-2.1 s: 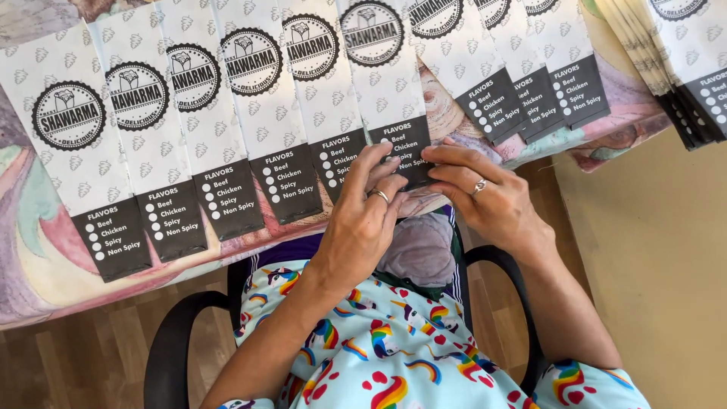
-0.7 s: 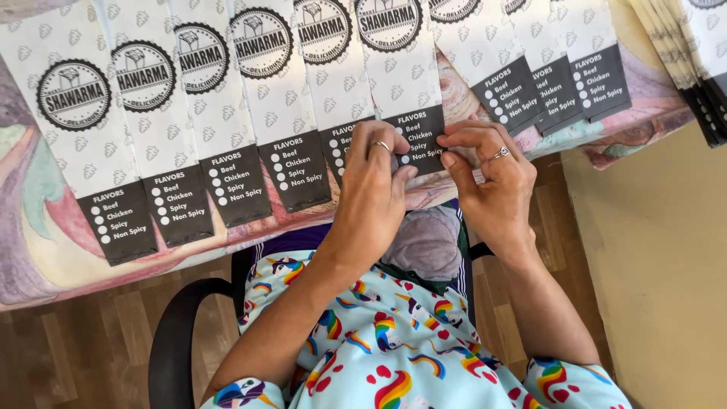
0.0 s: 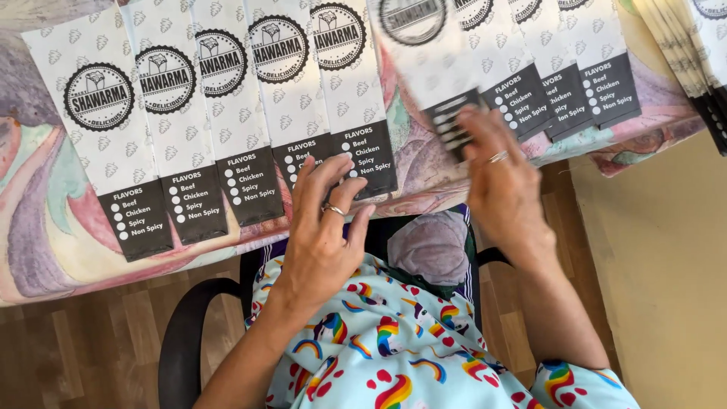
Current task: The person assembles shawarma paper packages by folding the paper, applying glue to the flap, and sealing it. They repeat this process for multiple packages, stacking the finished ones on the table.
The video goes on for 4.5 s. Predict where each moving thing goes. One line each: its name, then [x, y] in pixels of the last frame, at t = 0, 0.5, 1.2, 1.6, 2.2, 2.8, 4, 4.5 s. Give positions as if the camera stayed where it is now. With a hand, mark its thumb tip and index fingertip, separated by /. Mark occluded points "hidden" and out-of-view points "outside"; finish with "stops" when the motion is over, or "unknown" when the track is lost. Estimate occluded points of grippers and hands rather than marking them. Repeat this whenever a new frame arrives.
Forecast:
shawarma paper package: [290, 86] [290, 86] [290, 86] [290, 86] [290, 86] [303, 88] [318, 86] [312, 82]
shawarma paper package: [350, 74] [352, 76] [356, 78] [355, 79] [354, 78] [431, 46] stops
shawarma paper package: [429, 51] [445, 48] stops
left hand: [372, 199]/[363, 184] [369, 197]/[368, 194] [372, 184]/[362, 195] [362, 188]/[348, 185] [359, 189]/[360, 179] [340, 208]/[325, 186] [331, 198]/[320, 199] [352, 183]/[319, 176]
right hand: [473, 144]/[460, 125] [402, 188]/[400, 181] [393, 175]/[403, 182] [397, 167]/[404, 164] [373, 180]/[369, 158] [346, 201]/[336, 187] [338, 191]/[348, 176] [354, 184]/[353, 179]

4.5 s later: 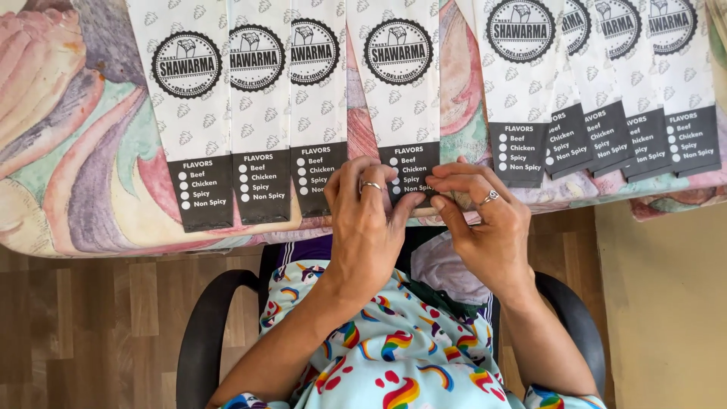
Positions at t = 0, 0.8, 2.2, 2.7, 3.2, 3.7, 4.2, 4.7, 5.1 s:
shawarma paper package: [259, 94] [259, 94] [259, 94] [259, 94] [259, 94] [259, 94] [333, 89] [344, 93] [338, 94]
shawarma paper package: [317, 87] [317, 87] [344, 91] [344, 92] [341, 94] [340, 95] [421, 78] stops
shawarma paper package: [402, 86] [394, 83] [457, 108] stops
left hand: [423, 192]/[394, 180] [359, 214]/[353, 199] [342, 201]/[335, 211] [353, 198]/[333, 193] [328, 201]/[331, 191] [306, 210]/[315, 194] [414, 242]/[383, 176] [336, 219]/[329, 207] [332, 217]/[330, 214]
right hand: [430, 194]/[432, 189] [404, 199]/[395, 174] [371, 199]/[377, 209] [366, 198]/[370, 188] [361, 201]/[370, 186] [370, 200]/[368, 189] [454, 182]/[434, 165] [369, 220]/[366, 208] [370, 217]/[369, 211]

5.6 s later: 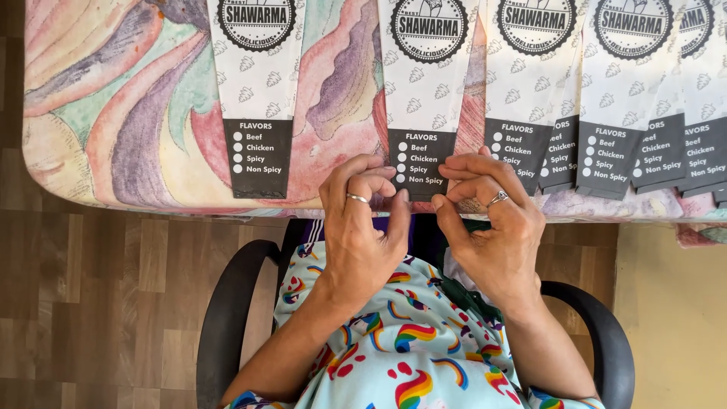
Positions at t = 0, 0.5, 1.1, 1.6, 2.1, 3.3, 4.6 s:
shawarma paper package: [258, 66] [258, 66] [258, 66] [258, 66] [395, 67] [396, 72] [405, 64]
shawarma paper package: [425, 68] [425, 70] [426, 67] [425, 67] [512, 65] [516, 60] [516, 60]
left hand: [398, 191]/[388, 193] [396, 186]/[383, 175] [394, 185]/[376, 165] [332, 179]/[339, 156] [473, 212]/[431, 141] [372, 192]/[366, 195] [365, 180]/[356, 163]
right hand: [441, 190]/[449, 201] [422, 190]/[443, 177] [449, 192]/[446, 187] [441, 189]/[442, 183] [528, 190]/[518, 170] [417, 189]/[420, 198] [396, 183]/[420, 175]

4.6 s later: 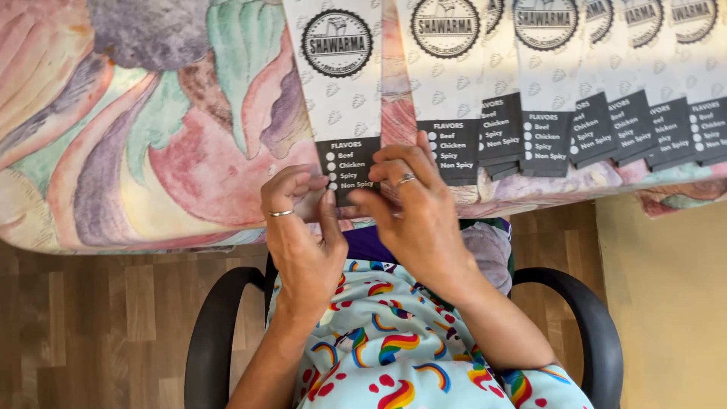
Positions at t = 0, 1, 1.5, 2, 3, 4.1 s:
shawarma paper package: [342, 82] [429, 50] [483, 43] [460, 61] [398, 31] [466, 76]
shawarma paper package: [445, 62] [480, 37] hidden hidden hidden hidden
shawarma paper package: [546, 57] [561, 48] hidden hidden hidden hidden
left hand: [322, 192]/[309, 177] [490, 151]/[443, 96] [519, 81]/[452, 37] [484, 92]/[432, 64] [431, 69]/[383, 22] [404, 99]/[345, 30]
right hand: [352, 191]/[372, 180] [586, 111]/[621, 64] [496, 65]/outside [472, 104]/[505, 83] [529, 121]/[553, 46] [567, 105]/[626, 54]

